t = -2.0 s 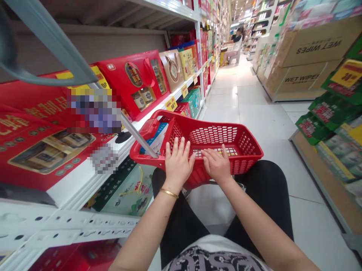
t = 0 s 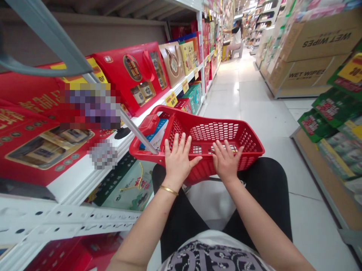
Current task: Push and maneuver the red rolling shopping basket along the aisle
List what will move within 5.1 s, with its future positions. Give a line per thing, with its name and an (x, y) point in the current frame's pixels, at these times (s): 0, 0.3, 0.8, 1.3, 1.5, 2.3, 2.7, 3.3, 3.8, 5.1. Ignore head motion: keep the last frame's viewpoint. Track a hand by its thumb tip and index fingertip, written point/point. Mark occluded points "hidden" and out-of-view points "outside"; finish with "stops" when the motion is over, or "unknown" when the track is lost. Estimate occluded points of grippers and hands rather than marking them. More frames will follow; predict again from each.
left hand: (200, 154)/(192, 136) (197, 151)/(193, 137) (199, 153)/(194, 138) (199, 153)/(194, 139) (200, 153)/(194, 138) (202, 156)/(193, 139) (202, 155)/(193, 138) (204, 157)/(191, 138) (207, 163)/(186, 138) (207, 165)/(187, 139)
right hand: (215, 154)/(214, 143) (211, 154)/(209, 144) (228, 152)/(230, 140) (248, 152)/(253, 141) (229, 155)/(231, 142) (225, 156)/(225, 147) (228, 150)/(231, 139) (212, 150)/(210, 143) (225, 150)/(223, 144) (215, 152)/(213, 146)

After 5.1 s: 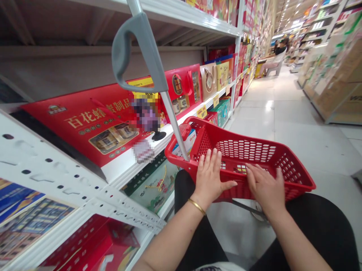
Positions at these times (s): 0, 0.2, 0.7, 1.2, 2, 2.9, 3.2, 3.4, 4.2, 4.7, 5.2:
red rolling shopping basket: (234, 161) (234, 161) (237, 161) (238, 162) (231, 160) (227, 159) (229, 158) (229, 159) (230, 159) (227, 159) (226, 159)
right hand: (248, 173)/(246, 166) (258, 171)/(255, 166) (251, 174)/(250, 165) (228, 171)/(226, 163) (244, 173)/(242, 165) (292, 177)/(284, 173) (249, 173)/(244, 168) (264, 174)/(258, 169) (240, 168)/(236, 163) (294, 176)/(281, 172) (303, 177)/(286, 171)

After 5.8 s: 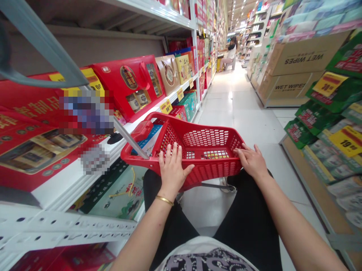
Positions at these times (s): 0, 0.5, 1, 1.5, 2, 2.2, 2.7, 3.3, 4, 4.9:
red rolling shopping basket: (186, 150) (190, 150) (189, 148) (195, 148) (199, 148) (200, 150) (192, 149) (200, 151) (199, 151) (192, 148)
left hand: (194, 164)/(181, 146) (195, 165)/(182, 146) (192, 163)/(182, 146) (193, 162)/(192, 149) stops
right hand: (239, 152)/(233, 151) (205, 158)/(200, 150) (201, 160)/(198, 147) (200, 161)/(199, 148) (208, 162)/(209, 150) (205, 166)/(207, 155) (202, 168)/(199, 160) (202, 167)/(204, 161) (210, 159)/(210, 152) (194, 165)/(192, 158)

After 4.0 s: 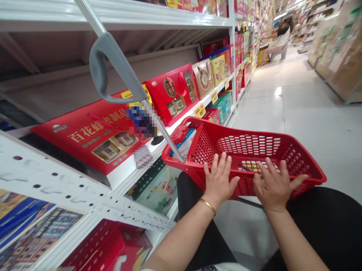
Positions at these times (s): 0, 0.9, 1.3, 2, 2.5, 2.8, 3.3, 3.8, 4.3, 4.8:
red rolling shopping basket: (239, 160) (230, 155) (235, 157) (234, 158) (227, 157) (224, 156) (224, 155) stops
left hand: (238, 175)/(229, 156) (238, 176)/(228, 156) (240, 178)/(228, 157) (245, 183)/(226, 157) (244, 183)/(225, 156) (245, 186)/(226, 156) (244, 182)/(226, 155) (244, 183)/(226, 155) (245, 184)/(227, 155) (243, 181)/(227, 156)
right hand: (253, 172)/(254, 163) (232, 176)/(229, 167) (247, 168)/(243, 157) (239, 168)/(239, 156) (260, 171)/(261, 159) (250, 172)/(249, 161) (236, 169)/(232, 162) (247, 171)/(244, 162) (286, 169)/(278, 164) (266, 171)/(264, 159)

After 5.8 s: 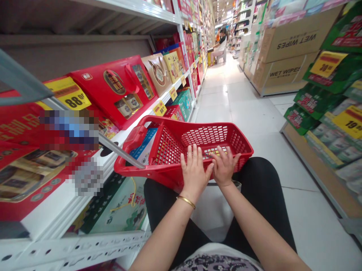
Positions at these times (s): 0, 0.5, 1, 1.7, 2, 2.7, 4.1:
left hand: (212, 163)/(200, 148) (214, 164)/(203, 148) (213, 164)/(202, 148) (213, 165)/(202, 149) (213, 165)/(204, 152) (211, 165)/(204, 151) (197, 166)/(194, 151)
right hand: (216, 159)/(213, 152) (235, 153)/(231, 146) (245, 150)/(240, 144) (245, 152)/(240, 143) (232, 152)/(227, 152) (240, 151)/(239, 147) (197, 171)/(192, 168)

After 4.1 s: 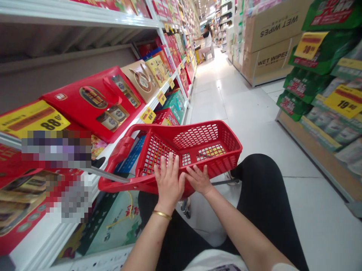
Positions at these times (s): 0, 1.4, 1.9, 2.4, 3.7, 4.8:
left hand: (185, 171)/(180, 156) (150, 184)/(148, 163) (152, 181)/(148, 161) (153, 180)/(149, 160) (152, 181)/(139, 163) (154, 182)/(144, 161)
right hand: (189, 175)/(184, 172) (171, 186)/(163, 187) (204, 169)/(197, 165) (187, 173)/(177, 170) (177, 168)/(170, 157) (159, 172)/(150, 161)

